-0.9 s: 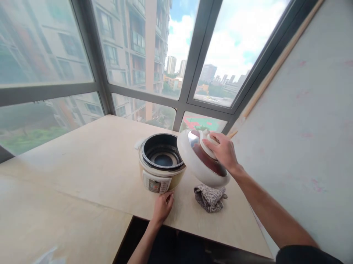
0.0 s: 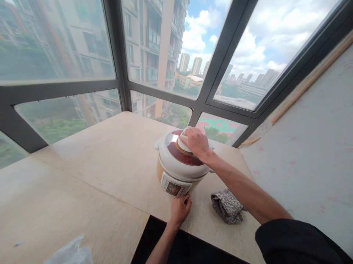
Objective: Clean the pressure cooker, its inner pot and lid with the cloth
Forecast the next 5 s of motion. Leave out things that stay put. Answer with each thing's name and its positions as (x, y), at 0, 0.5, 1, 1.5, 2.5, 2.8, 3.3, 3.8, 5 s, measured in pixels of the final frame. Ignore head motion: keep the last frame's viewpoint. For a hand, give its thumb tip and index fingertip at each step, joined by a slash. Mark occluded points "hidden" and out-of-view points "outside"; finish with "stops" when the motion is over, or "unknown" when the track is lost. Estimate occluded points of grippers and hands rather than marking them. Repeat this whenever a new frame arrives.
left hand: (189, 199)/(192, 197) (189, 199)/(191, 196) (189, 198)/(191, 196) (189, 198)/(191, 196) (189, 199)/(191, 196) (189, 198)/(191, 196) (189, 198)/(191, 196) (189, 198)/(191, 196) (214, 203)/(213, 198)
right hand: (182, 138)/(187, 136) (181, 137)/(186, 135) (185, 136)/(186, 134) (177, 140)/(184, 135) (179, 140)/(182, 135) (179, 141)/(181, 135) (180, 144)/(175, 137) (181, 145)/(175, 138) (240, 205)/(244, 211)

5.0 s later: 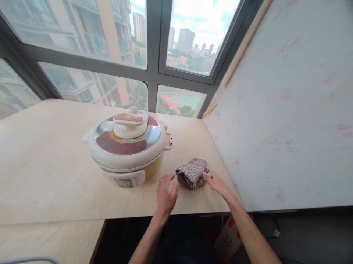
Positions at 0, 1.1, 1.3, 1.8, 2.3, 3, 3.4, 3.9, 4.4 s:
gray patterned cloth: (192, 174) (198, 177) (200, 179) (199, 180) (194, 177) (200, 182) (205, 179) (218, 178) (225, 171)
left hand: (175, 180)/(176, 175) (185, 179)/(180, 177) (184, 185)/(182, 182) (183, 175)/(180, 176) (180, 177)/(176, 177) (187, 183)/(186, 176) (208, 194)/(196, 177) (234, 213)/(223, 181) (228, 205)/(233, 186)
right hand: (202, 172)/(206, 174) (214, 177)/(214, 174) (217, 174)/(217, 172) (215, 184)/(209, 177) (204, 193)/(200, 179) (205, 181)/(205, 179) (206, 176)/(201, 175) (218, 176)/(220, 173) (226, 176)/(225, 164)

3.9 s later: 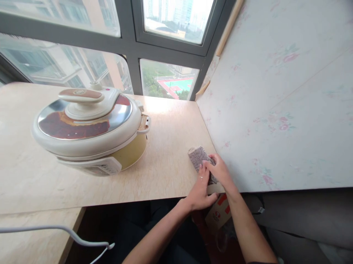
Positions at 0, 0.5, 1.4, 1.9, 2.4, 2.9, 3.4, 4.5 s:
white and red pressure cooker lid: (87, 119) (87, 119) (87, 119) (87, 119) (92, 122) (89, 121) (118, 125) (204, 123)
yellow and white pressure cooker body: (99, 155) (99, 155) (99, 155) (99, 155) (105, 160) (105, 161) (125, 165) (195, 155)
gray patterned cloth: (202, 162) (211, 155) (210, 162) (216, 165) stops
left hand: (217, 196)/(209, 165) (213, 188)/(221, 170) (179, 172)/(180, 178) (75, 190)/(96, 169) (16, 116)/(26, 119) (27, 117)/(31, 117) (56, 127)/(63, 118) (179, 130)/(170, 118)
right hand: (204, 160)/(207, 157) (213, 159)/(214, 148) (206, 157)/(208, 147) (174, 129)/(177, 133) (139, 119)/(138, 120) (139, 121)/(142, 126) (166, 119)/(166, 126) (227, 119)/(223, 120)

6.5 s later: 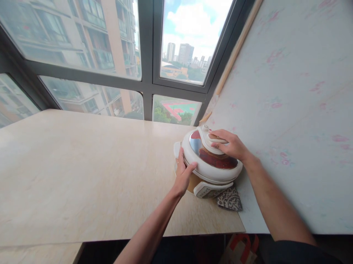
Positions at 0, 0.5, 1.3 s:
white and red pressure cooker lid: (212, 153) (206, 158) (206, 158)
left hand: (193, 163)/(181, 148) (178, 172)/(178, 165) (132, 195)/(137, 193)
right hand: (211, 143)/(208, 134) (214, 153)/(212, 143) (153, 193)/(152, 202)

